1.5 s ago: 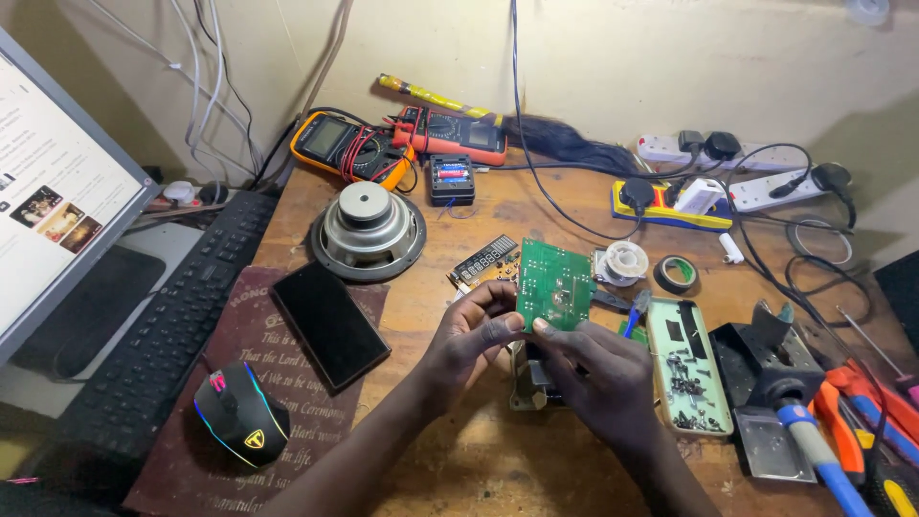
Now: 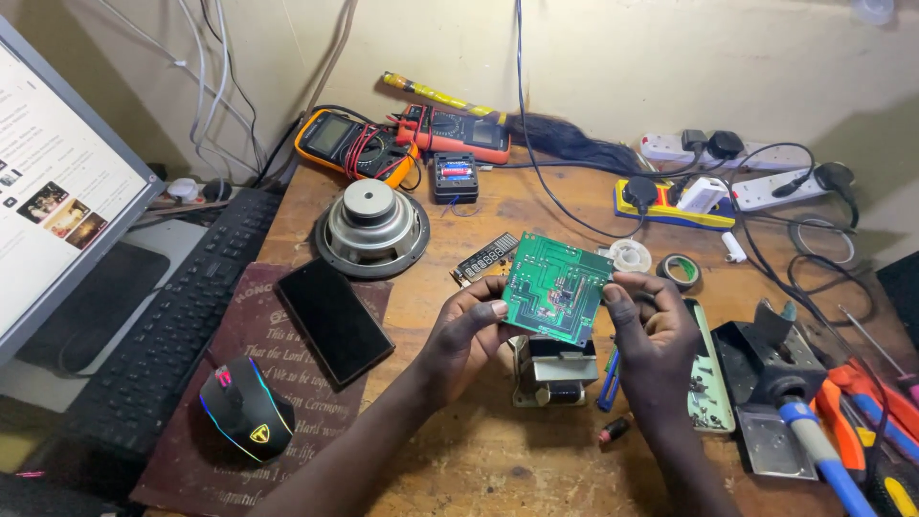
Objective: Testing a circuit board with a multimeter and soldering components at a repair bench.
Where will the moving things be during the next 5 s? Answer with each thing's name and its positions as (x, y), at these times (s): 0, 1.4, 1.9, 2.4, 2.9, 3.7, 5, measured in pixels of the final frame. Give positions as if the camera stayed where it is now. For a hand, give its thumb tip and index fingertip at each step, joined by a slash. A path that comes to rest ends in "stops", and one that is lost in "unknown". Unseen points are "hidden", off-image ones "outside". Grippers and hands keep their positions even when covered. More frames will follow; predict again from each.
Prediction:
green circuit board: (556, 289) (555, 289) (553, 289) (552, 289) (552, 287) (537, 279) (533, 276)
left hand: (502, 305)/(523, 286) (492, 295)/(518, 280) (492, 293)/(518, 277) (490, 289)/(522, 276) (490, 288)/(518, 273) (498, 292)/(512, 263) (510, 303)/(506, 272)
right hand: (611, 292)/(616, 281) (611, 296)/(613, 341) (609, 299)/(610, 343) (607, 296)/(611, 341) (607, 296)/(608, 341) (624, 289)/(605, 287) (566, 314)/(589, 277)

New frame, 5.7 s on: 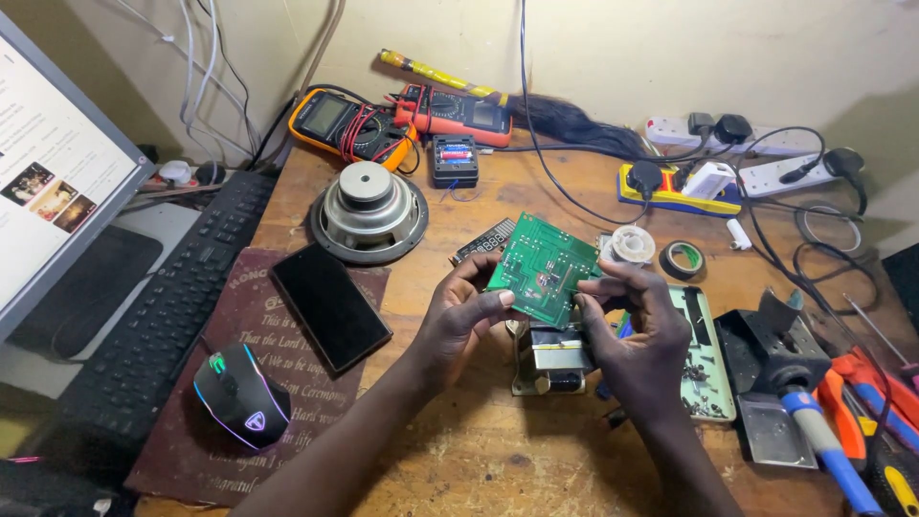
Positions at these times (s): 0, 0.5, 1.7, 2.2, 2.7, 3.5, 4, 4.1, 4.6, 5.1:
right hand: (580, 296)/(604, 261) (588, 290)/(617, 258) (601, 283)/(627, 259) (594, 285)/(619, 261) (579, 297)/(598, 268) (614, 293)/(632, 268) (623, 310)/(613, 277) (624, 307)/(611, 274) (616, 280)/(603, 274) (617, 279)/(608, 283)

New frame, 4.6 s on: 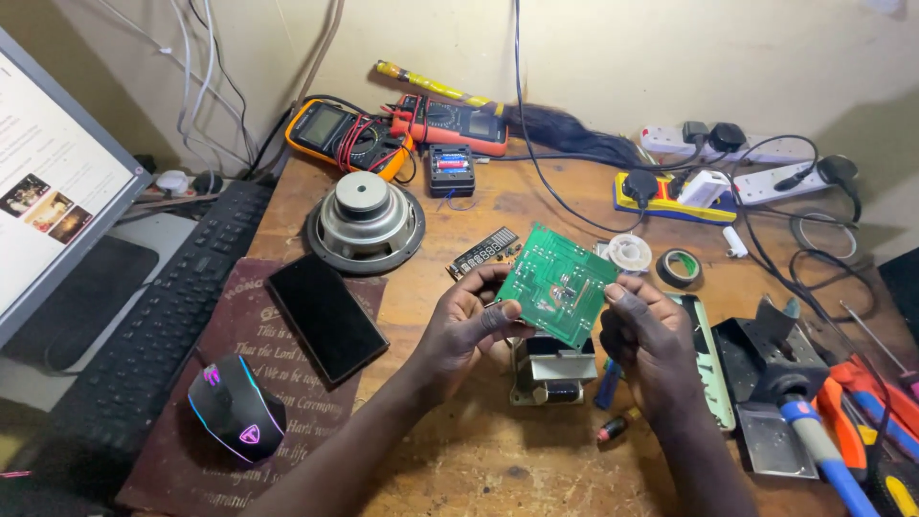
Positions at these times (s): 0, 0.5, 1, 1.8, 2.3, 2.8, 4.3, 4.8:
right hand: (613, 289)/(600, 283) (613, 289)/(604, 293) (604, 292)/(595, 294) stops

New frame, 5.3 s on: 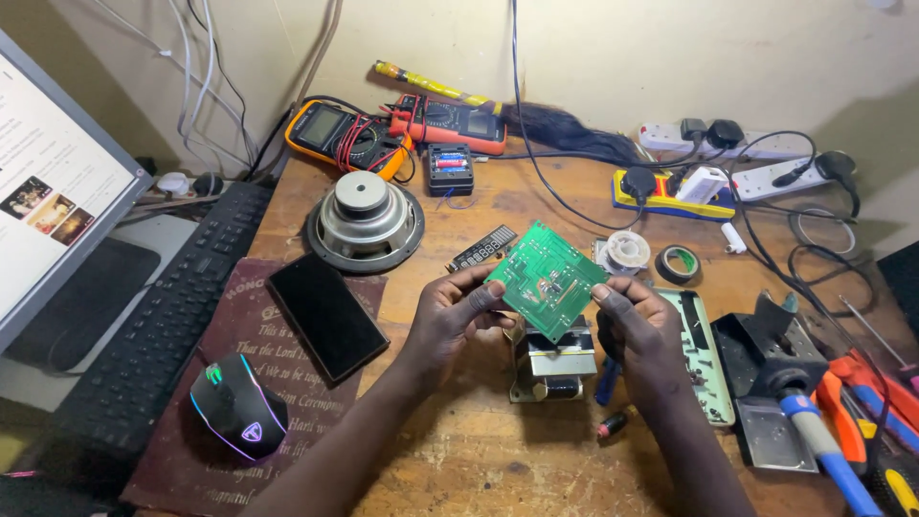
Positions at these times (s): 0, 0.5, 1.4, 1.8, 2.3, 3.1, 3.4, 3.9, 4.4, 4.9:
left hand: (501, 282)/(510, 266) (500, 280)/(510, 265) (501, 280)/(510, 264) (501, 280)/(511, 265) (502, 281)/(509, 264) (506, 290)/(510, 269) (511, 296)/(514, 268) (519, 302)/(515, 258) stops

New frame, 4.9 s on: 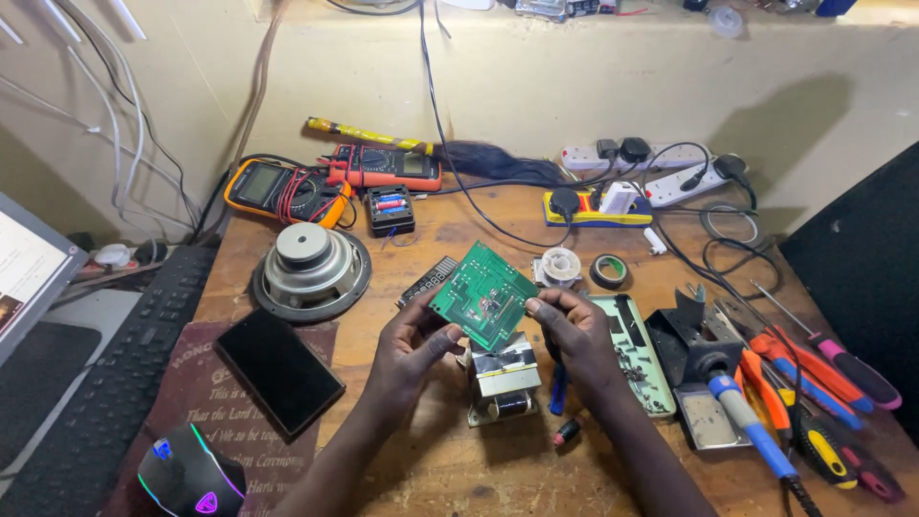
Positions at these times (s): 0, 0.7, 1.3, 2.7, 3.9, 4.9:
green circuit board: (484, 296) (519, 282) (504, 305) (440, 300) stops
red multimeter: (386, 167) (386, 167) (386, 167) (362, 140) (379, 211) (383, 210)
red test probe: hidden hidden hidden hidden (335, 249) (329, 272)
left hand: (458, 329)/(450, 280) (463, 337)/(459, 297) (462, 332)/(459, 303) (340, 126)/(294, 114) (377, 254)/(370, 226) (405, 275)/(404, 246)
right hand: (531, 302)/(525, 307) (571, 285)/(572, 278) (554, 315)/(564, 327) (390, 186)/(398, 202) (384, 245)/(375, 246) (402, 245)/(406, 234)

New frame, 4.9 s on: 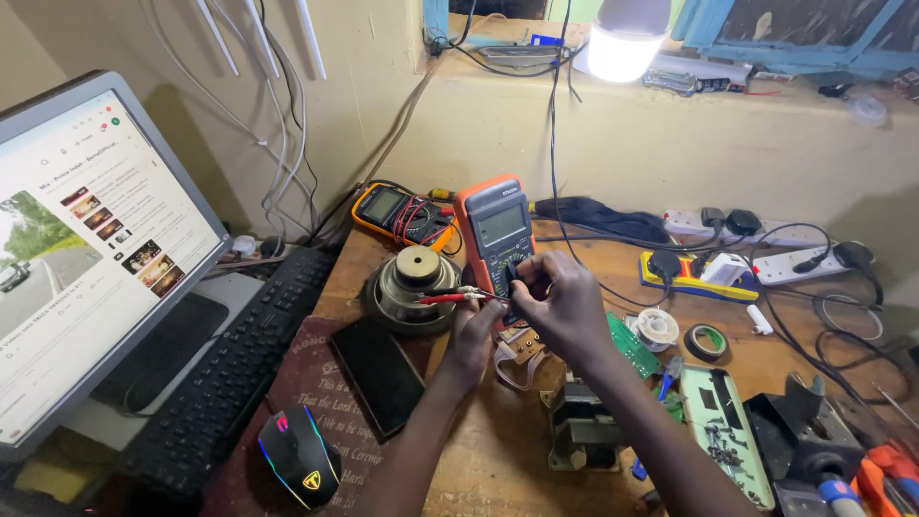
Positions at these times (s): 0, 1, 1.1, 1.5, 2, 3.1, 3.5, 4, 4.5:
red multimeter: (501, 250) (490, 257) (490, 256) (496, 256) (495, 257) (587, 254) (601, 258) (612, 266) (617, 287)
9-volt battery: hidden hidden hidden hidden hidden (593, 198) (600, 200) (612, 212) (617, 224)
red test probe: (444, 297) hidden hidden hidden hidden (555, 299) (559, 298) (480, 341) (480, 341)
left hand: (510, 312)/(514, 285) (501, 303)/(502, 281) (498, 304)/(500, 284) (506, 298)/(507, 281) (505, 299)/(507, 283) (504, 293)/(526, 270) (580, 259)/(523, 196) (598, 216)/(603, 184) (615, 224)/(591, 195)
right hand: (516, 285)/(522, 276) (504, 286)/(511, 280) (505, 286)/(512, 279) (508, 284)/(514, 281) (507, 288)/(514, 283) (581, 291)/(580, 246) (578, 295)/(586, 263) (590, 315)/(595, 279) (589, 340)/(596, 300)

